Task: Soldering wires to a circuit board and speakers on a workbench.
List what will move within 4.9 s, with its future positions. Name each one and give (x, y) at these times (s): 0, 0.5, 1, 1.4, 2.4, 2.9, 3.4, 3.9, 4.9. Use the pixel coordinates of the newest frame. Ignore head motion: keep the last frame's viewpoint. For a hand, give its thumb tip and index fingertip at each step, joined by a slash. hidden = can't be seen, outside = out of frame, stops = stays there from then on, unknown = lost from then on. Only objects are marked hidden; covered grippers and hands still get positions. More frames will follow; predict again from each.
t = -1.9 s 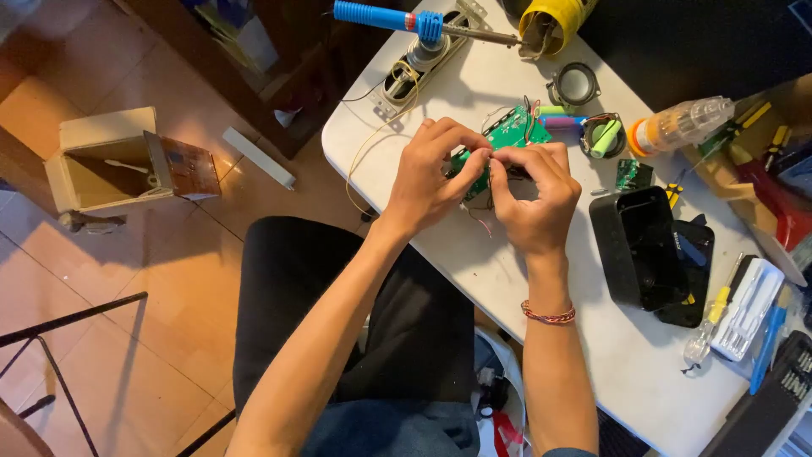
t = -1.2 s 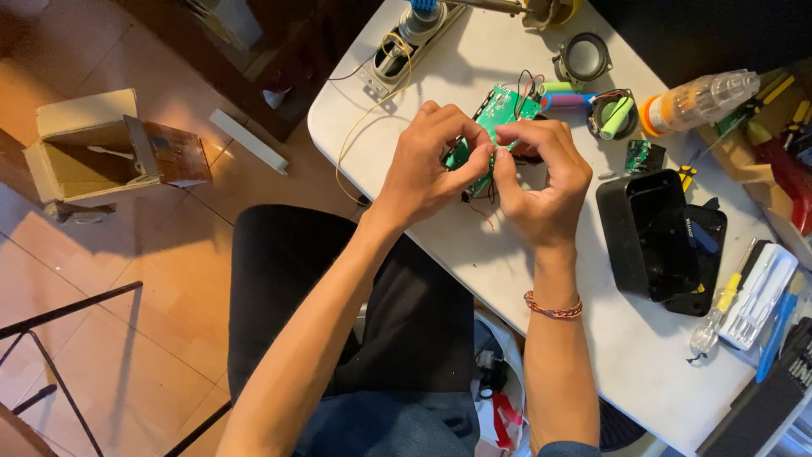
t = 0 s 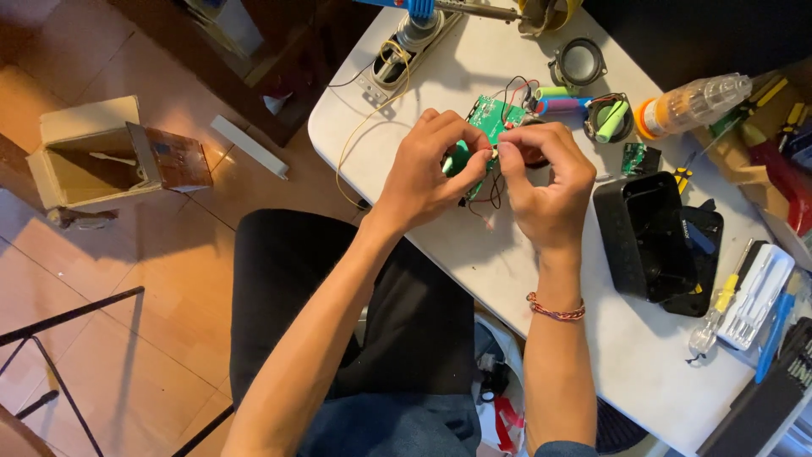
green circuit board: (485, 137) (504, 105) (528, 63) (538, 52) (547, 41) stops
thin red and black wire: (495, 171) (498, 112) (520, 59) (522, 40) (527, 36) stops
left hand: (490, 148)/(485, 153) (497, 104)/(498, 96) (523, 52)/(504, 54) (524, 46)/(498, 63) (513, 67)/(516, 66) (508, 72)/(516, 67) (507, 74)/(521, 63) stops
right hand: (502, 137)/(502, 138) (500, 120)/(505, 109) (524, 76)/(531, 55) (532, 61)/(531, 44) (535, 53)/(532, 33) stops

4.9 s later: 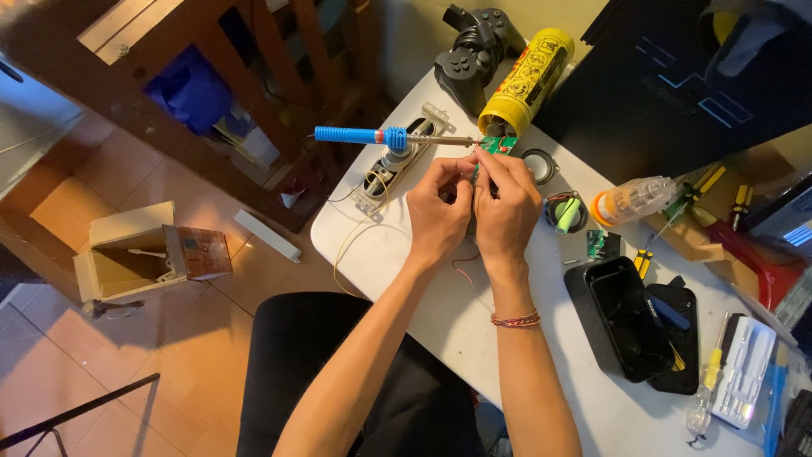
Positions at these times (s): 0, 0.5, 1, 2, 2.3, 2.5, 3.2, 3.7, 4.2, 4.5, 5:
green circuit board: (494, 152) (493, 153) (494, 153) (495, 152) (494, 153) (495, 153) (494, 152) (480, 190) (469, 214) (470, 214) (464, 217)
thin red and black wire: (476, 149) (475, 148) (476, 147) (477, 148) (476, 148) (477, 148) (476, 148) (467, 181) (481, 222) (482, 231) (489, 230)
left hand: (464, 181)/(473, 171) (464, 181)/(473, 171) (465, 182)/(473, 172) (464, 182)/(475, 171) (465, 181)/(474, 171) (465, 182)/(475, 172) (466, 182)/(474, 172) (464, 185)/(463, 177) (483, 223)/(480, 214) (479, 226)/(476, 224) (485, 231)/(487, 228)
right hand: (484, 162)/(476, 147) (484, 162)/(476, 147) (484, 161)/(476, 148) (484, 163)/(477, 148) (484, 163)/(476, 149) (483, 163)/(477, 148) (483, 163)/(476, 148) (475, 188)/(474, 180) (480, 234)/(491, 218) (489, 230)/(498, 218) (493, 232)/(494, 220)

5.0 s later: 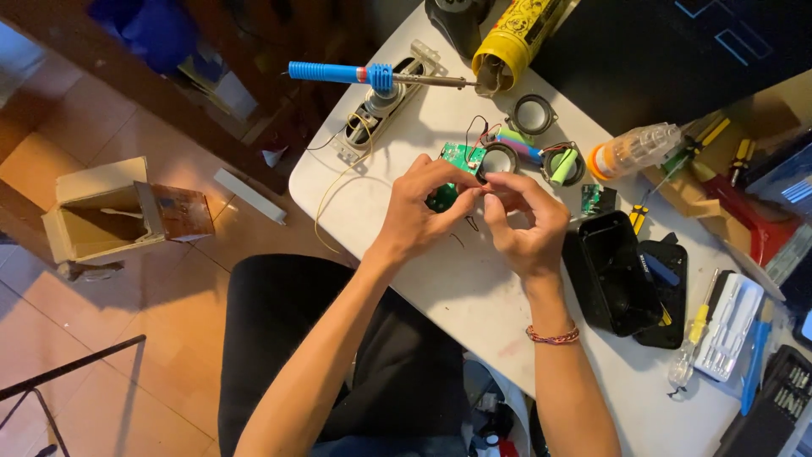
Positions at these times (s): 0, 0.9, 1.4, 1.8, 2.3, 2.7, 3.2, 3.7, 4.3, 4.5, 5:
green circuit board: (457, 174) (455, 176) (453, 176) (453, 175) (452, 175) (453, 177) (454, 178) (454, 180) (456, 184) (454, 187) (451, 194)
thin red and black wire: (483, 189) (485, 198) (486, 195) (488, 193) (485, 193) (486, 193) (480, 198) (486, 189) (469, 188) (465, 188) (452, 197)
left hand: (480, 189)/(482, 186) (482, 192)/(478, 198) (485, 195)/(481, 196) (483, 191)/(482, 192) (481, 191)/(481, 190) (485, 192)/(485, 184) (483, 196)/(477, 196) (477, 184)/(475, 186) (468, 181)/(465, 182) (466, 180)/(462, 186) (441, 163)/(450, 151)
right hand: (488, 192)/(490, 178) (501, 198)/(497, 204) (496, 195)/(493, 190) (497, 193)/(498, 192) (494, 195)/(496, 194) (496, 192)/(494, 195) (492, 194)/(485, 200) (500, 187)/(496, 188) (461, 196)/(468, 190) (466, 193)/(467, 191) (456, 197)/(460, 197)

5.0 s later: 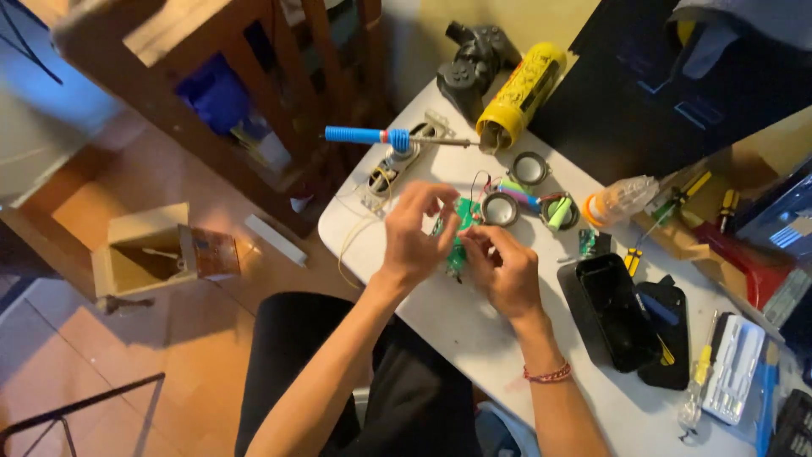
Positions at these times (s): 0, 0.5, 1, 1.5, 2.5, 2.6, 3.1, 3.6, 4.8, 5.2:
green circuit board: (458, 234) (451, 244) (451, 244) (451, 244) (457, 218) (458, 216) (458, 203) stops
thin red and black wire: (459, 236) (462, 241) (461, 247) (451, 245) (455, 224) (455, 222) (457, 206) stops
left hand: (449, 207)/(456, 197) (391, 149)/(416, 136) (386, 153)/(415, 145) (406, 148)/(437, 147) (434, 227)/(443, 222) (435, 227)/(442, 220) (441, 218)/(452, 211) stops
right hand: (462, 236)/(466, 236) (461, 242)/(463, 245) (459, 248)/(462, 251) (454, 247)/(453, 244) (456, 220)/(461, 218) (459, 217)/(463, 215) (462, 202)/(468, 204) (458, 197)/(464, 195) stops

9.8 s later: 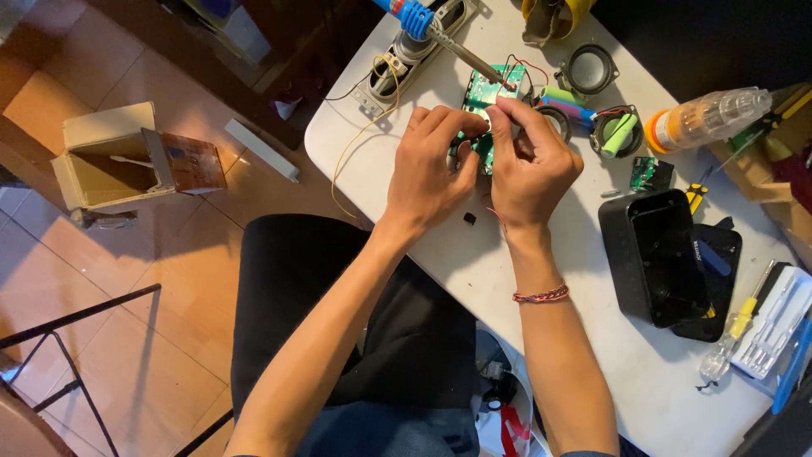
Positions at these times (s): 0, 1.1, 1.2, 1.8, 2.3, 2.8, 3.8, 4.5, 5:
green circuit board: (487, 108) (481, 163) stops
thin red and black wire: (487, 113) (492, 171) (494, 172) (498, 167) (500, 170) (502, 178) (492, 176) (500, 179) (498, 180)
left hand: (465, 145)/(487, 129) (488, 166)/(490, 162) (490, 169)/(490, 167) (491, 166)/(489, 169) (499, 174)/(494, 176) (497, 172)/(506, 165) (492, 168)/(494, 165) (493, 175)/(495, 173) (491, 176)/(489, 173)
right hand: (493, 104)/(501, 100) (493, 174)/(496, 171) (495, 172)/(499, 171) (499, 175)/(502, 164) (507, 171)/(506, 167) (501, 175)/(496, 173) (493, 182)/(488, 179) (497, 184)/(491, 187) (496, 186)/(494, 193)

